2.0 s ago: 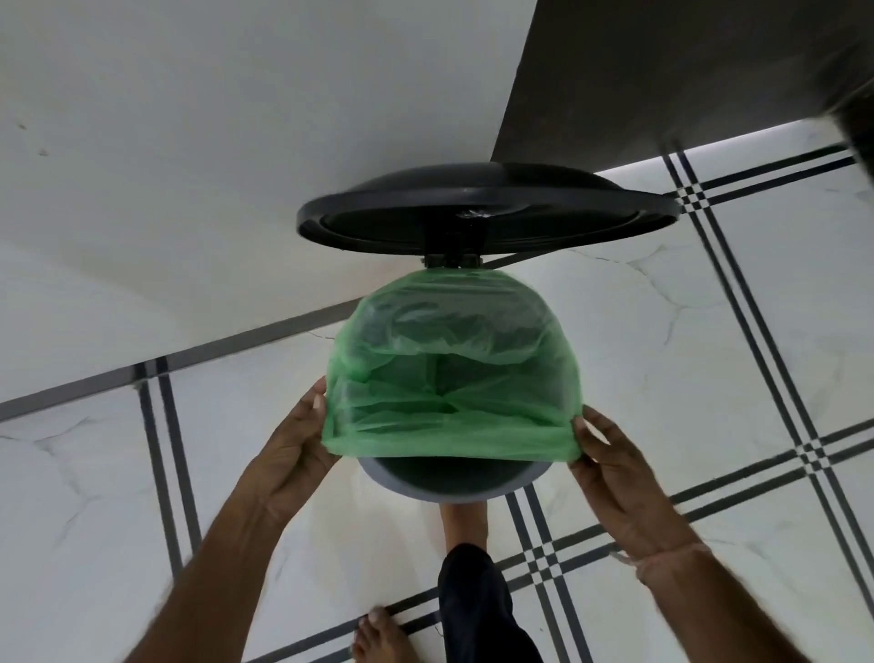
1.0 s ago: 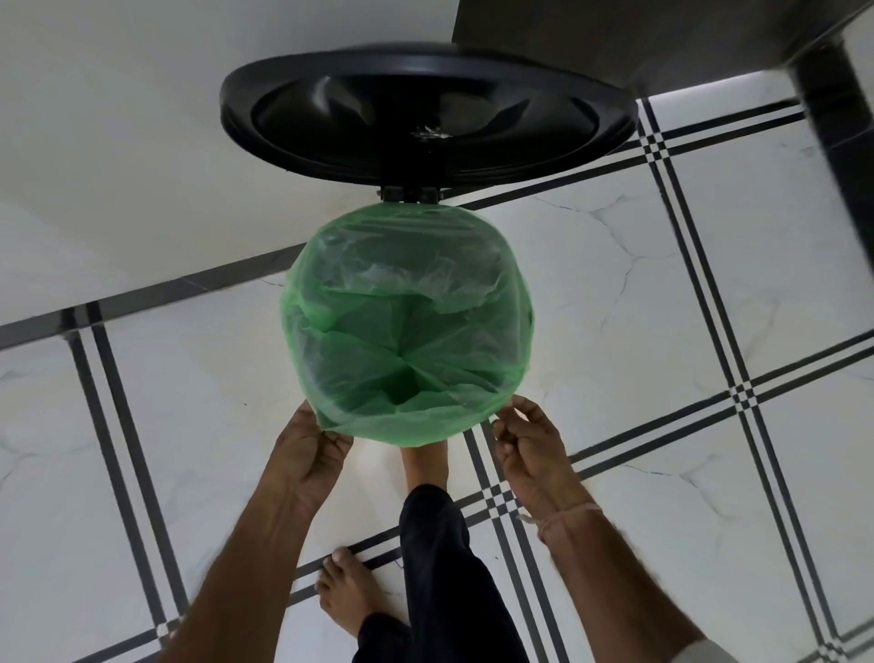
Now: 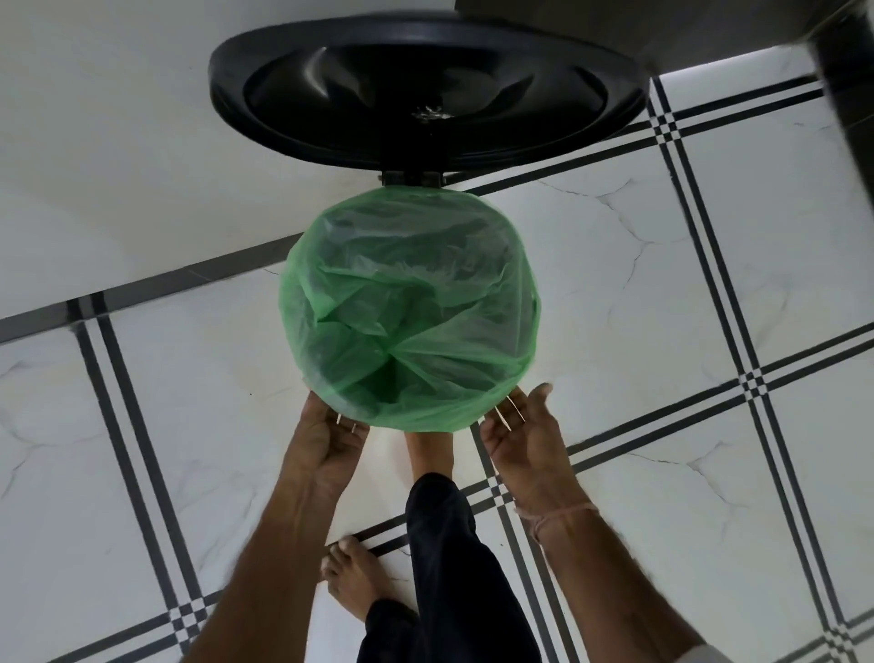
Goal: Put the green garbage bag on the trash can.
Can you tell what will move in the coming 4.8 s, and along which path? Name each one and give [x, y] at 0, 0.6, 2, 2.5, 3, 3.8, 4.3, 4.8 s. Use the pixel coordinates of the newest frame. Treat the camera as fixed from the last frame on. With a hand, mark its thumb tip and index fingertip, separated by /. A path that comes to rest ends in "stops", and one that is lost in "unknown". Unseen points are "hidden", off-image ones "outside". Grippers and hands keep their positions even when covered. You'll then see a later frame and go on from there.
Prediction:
green garbage bag: [411, 310] [409, 310] [421, 305] [436, 305] [428, 304] [414, 310] [414, 315] [414, 318]
left hand: [342, 379]/[349, 370] [349, 396]/[353, 392] [305, 227]/[331, 251] [302, 218]/[328, 244] [302, 219]/[329, 242] [323, 197]/[323, 234] [335, 198]/[338, 220] [353, 202]/[362, 231]
right hand: [531, 381]/[496, 385] [500, 399]/[500, 403] unknown

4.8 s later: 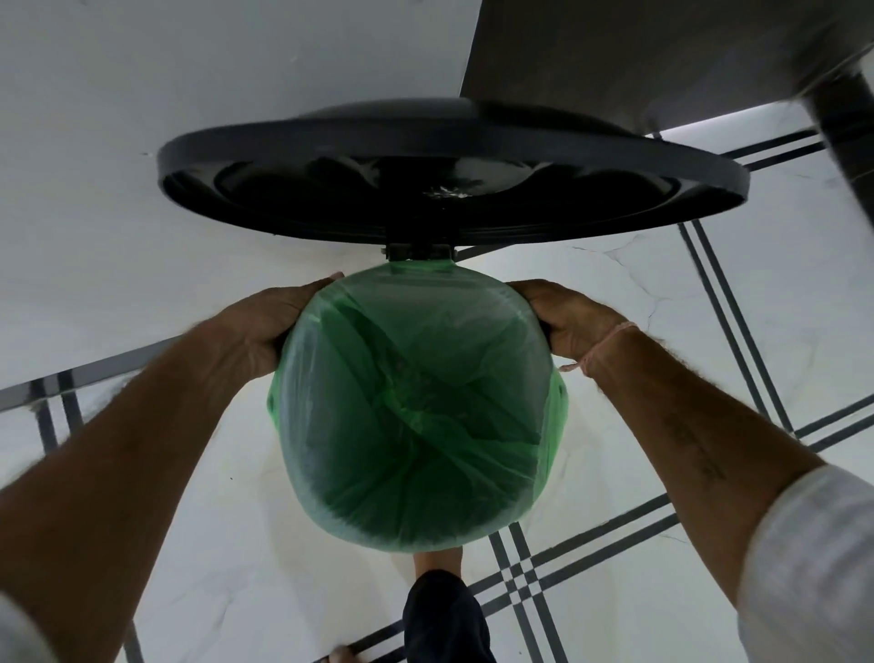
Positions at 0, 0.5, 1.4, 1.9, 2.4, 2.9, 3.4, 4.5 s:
left hand: [347, 279]/[357, 311] [300, 338]/[324, 330] [288, 354]/[322, 358] [268, 394]/[288, 385] [267, 415]/[303, 425] [289, 432]/[309, 445] [305, 496]/[328, 494] [283, 478]/[318, 477]
right hand: [485, 297]/[481, 312] [534, 297]/[501, 317] [552, 364]/[543, 369] [557, 429]/[555, 421] [551, 422]/[526, 425] [560, 429]/[533, 429] [541, 478]/[521, 467] [561, 457]/[533, 452]

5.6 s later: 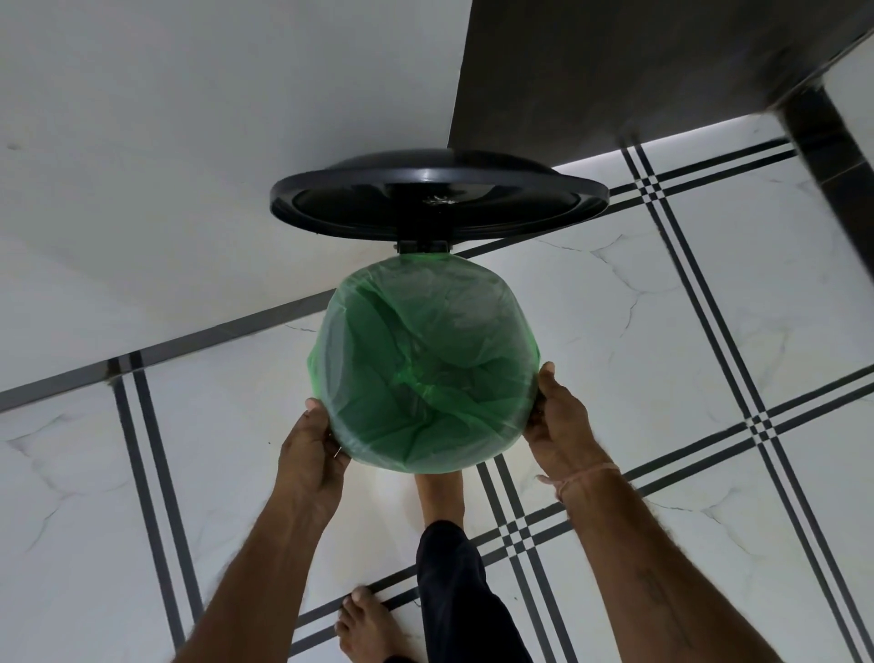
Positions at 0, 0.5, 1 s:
black trash can lid: [440, 197] [443, 190] [428, 360]
left hand: [316, 395]/[342, 398] [243, 184]/[236, 188] [391, 383]/[327, 330]
right hand: [543, 369]/[514, 380] [632, 153]/[614, 138] [475, 379]/[507, 324]

